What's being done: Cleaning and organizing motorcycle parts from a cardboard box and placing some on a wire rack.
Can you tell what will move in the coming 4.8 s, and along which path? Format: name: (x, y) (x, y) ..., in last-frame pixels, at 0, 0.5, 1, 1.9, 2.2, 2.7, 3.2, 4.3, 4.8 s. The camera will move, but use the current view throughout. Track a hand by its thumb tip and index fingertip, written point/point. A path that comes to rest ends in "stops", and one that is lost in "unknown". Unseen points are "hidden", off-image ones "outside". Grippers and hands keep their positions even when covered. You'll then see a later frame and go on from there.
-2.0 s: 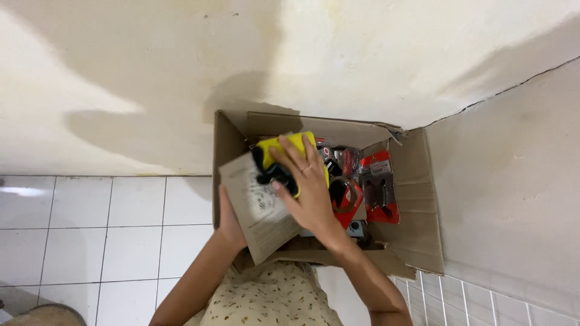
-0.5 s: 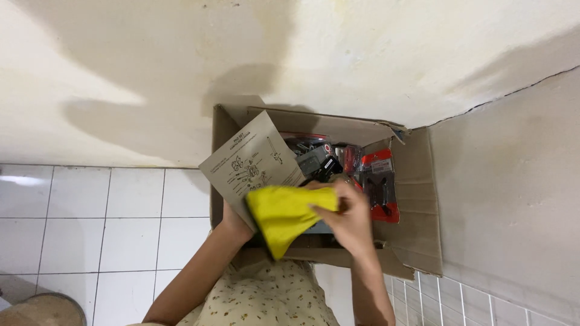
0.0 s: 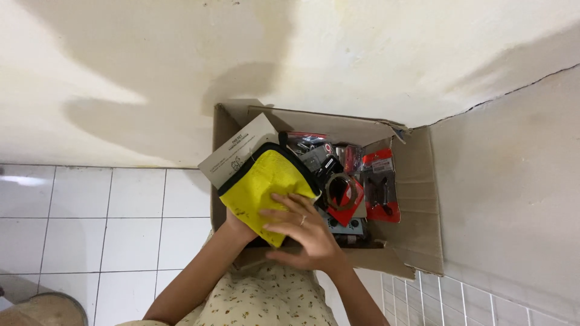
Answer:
yellow cloth with black trim: (269, 192) (275, 196) (282, 206) (273, 196) (274, 199) (285, 201) (272, 191) (312, 193) (263, 223)
Federal Parts brake pad package: (255, 177) (256, 177) (252, 176) (257, 180) (257, 182) (258, 182) (263, 185) (248, 176) (269, 176)
left hand: (237, 175)/(275, 172) (240, 177)/(273, 174) (231, 174)/(269, 172) (234, 172)/(271, 172) (235, 174)/(272, 173) (234, 175)/(272, 176) (237, 176)/(275, 177) (225, 179)/(261, 171) (244, 192)/(269, 201)
right hand: (273, 246)/(270, 222) (305, 197)/(318, 179) (315, 206)/(291, 187) (290, 209)/(294, 176) (296, 200)/(291, 183) (293, 206)/(299, 185) (271, 216)/(274, 183) (299, 204)/(309, 183) (267, 224)/(271, 204)

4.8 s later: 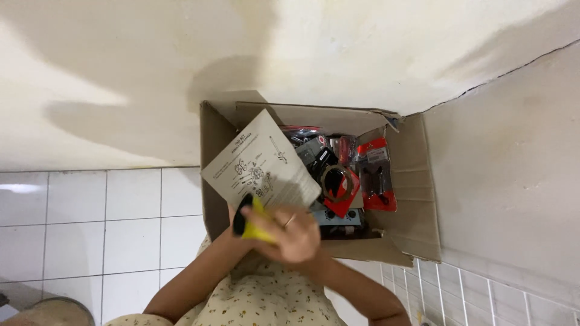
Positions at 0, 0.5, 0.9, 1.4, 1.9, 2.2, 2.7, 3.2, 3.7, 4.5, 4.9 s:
yellow cloth with black trim: (255, 222) (289, 157) (254, 161) (218, 193) (240, 166) (215, 182) (238, 162) (286, 151) (249, 206) (257, 201) (265, 140)
Federal Parts brake pad package: (260, 174) (259, 180) (267, 187) (264, 181) (259, 180) (267, 177) (258, 183) (239, 170) (259, 171) (244, 166) (266, 194)
left hand: (236, 191)/(261, 199) (255, 188)/(274, 178) (249, 193)/(264, 185) (234, 184)/(271, 186) (232, 184)/(267, 184) (235, 183)/(266, 180) (232, 181)/(209, 182) (234, 171)/(255, 160) (224, 181)/(253, 169) (216, 172)/(252, 164) (243, 188)/(275, 188)
right hand: (259, 223)/(261, 202) (270, 180)/(278, 157) (239, 180)/(241, 151) (221, 205)/(215, 178) (234, 174)/(240, 143) (224, 184)/(228, 149) (228, 178)/(224, 157) (270, 164)/(282, 141) (247, 215)/(249, 195) (261, 200)/(263, 185) (254, 152)/(258, 129)

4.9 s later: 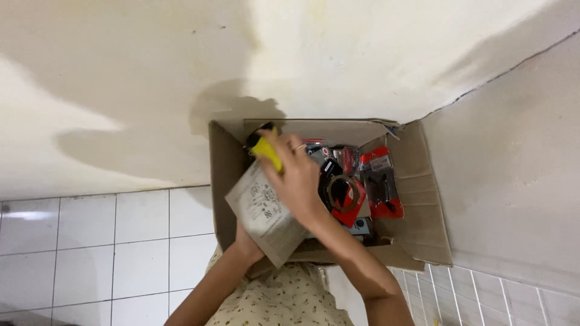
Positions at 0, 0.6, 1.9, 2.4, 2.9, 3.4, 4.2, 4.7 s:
yellow cloth with black trim: (267, 150) (268, 149) (317, 180) (290, 163) (270, 161) (270, 169) (258, 180) (326, 195)
Federal Parts brake pad package: (270, 204) (269, 204) (259, 183) (267, 192) (265, 192) (270, 192) (263, 198) (286, 214)
left hand: (248, 199)/(279, 197) (246, 194)/(278, 191) (238, 181)/(273, 178) (264, 187)/(286, 188) (231, 188)/(274, 184) (242, 167)/(276, 173) (234, 155)/(266, 165) (238, 183)/(295, 185)
right hand: (258, 162)/(260, 140) (260, 158)/(263, 136) (304, 199)/(310, 181) (274, 180)/(281, 166) (273, 165)/(274, 140) (258, 178)/(276, 148) (250, 189)/(268, 159) (318, 197)/(331, 176)

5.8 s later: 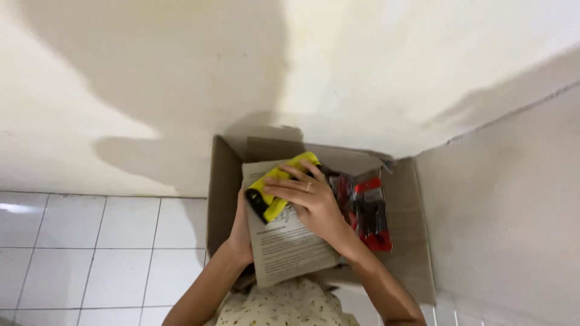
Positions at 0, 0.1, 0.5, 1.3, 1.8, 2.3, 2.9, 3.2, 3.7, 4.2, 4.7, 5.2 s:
yellow cloth with black trim: (283, 186) (283, 175) (287, 157) (254, 201) (290, 154) (250, 226) (320, 175) (297, 191) (266, 224) (249, 201) (297, 195) (251, 258)
Federal Parts brake pad package: (288, 223) (285, 216) (278, 201) (285, 198) (266, 204) (255, 187) (285, 221) (237, 179) (256, 185) (278, 201) (238, 181) (231, 188)
left hand: (242, 188)/(283, 192) (238, 182)/(286, 184) (235, 178)/(284, 181) (235, 210)/(264, 186) (219, 198)/(269, 187) (209, 192)/(243, 177) (272, 232)/(287, 222) (222, 193)/(241, 167) (217, 201)/(257, 185) (237, 204)/(275, 197) (220, 198)/(233, 179) (227, 199)/(247, 168)
right hand: (282, 193)/(264, 189) (283, 180)/(265, 177) (291, 162)/(277, 150) (253, 212)/(256, 183) (288, 167)/(297, 146) (265, 214)/(267, 191) (318, 190)/(327, 160) (293, 200)/(299, 176) (272, 223)/(274, 203) (249, 213)/(257, 177) (287, 202)/(295, 181) (253, 251)/(253, 239)

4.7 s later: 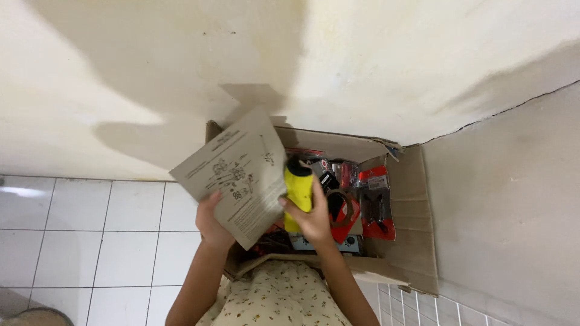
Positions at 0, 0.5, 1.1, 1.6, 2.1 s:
yellow cloth with black trim: (298, 191) (249, 257) (276, 206) (278, 218) (250, 201)
Federal Parts brake pad package: (237, 177) (230, 185) (234, 180) (224, 182) (254, 191)
left hand: (219, 195)/(233, 173) (224, 198)/(247, 163) (194, 187)/(238, 162) (181, 190)/(232, 150) (211, 210)/(248, 186)
right hand: (288, 199)/(296, 177) (252, 250)/(252, 238) (286, 216)/(276, 187) (277, 236)/(274, 202) (247, 222)/(242, 191)

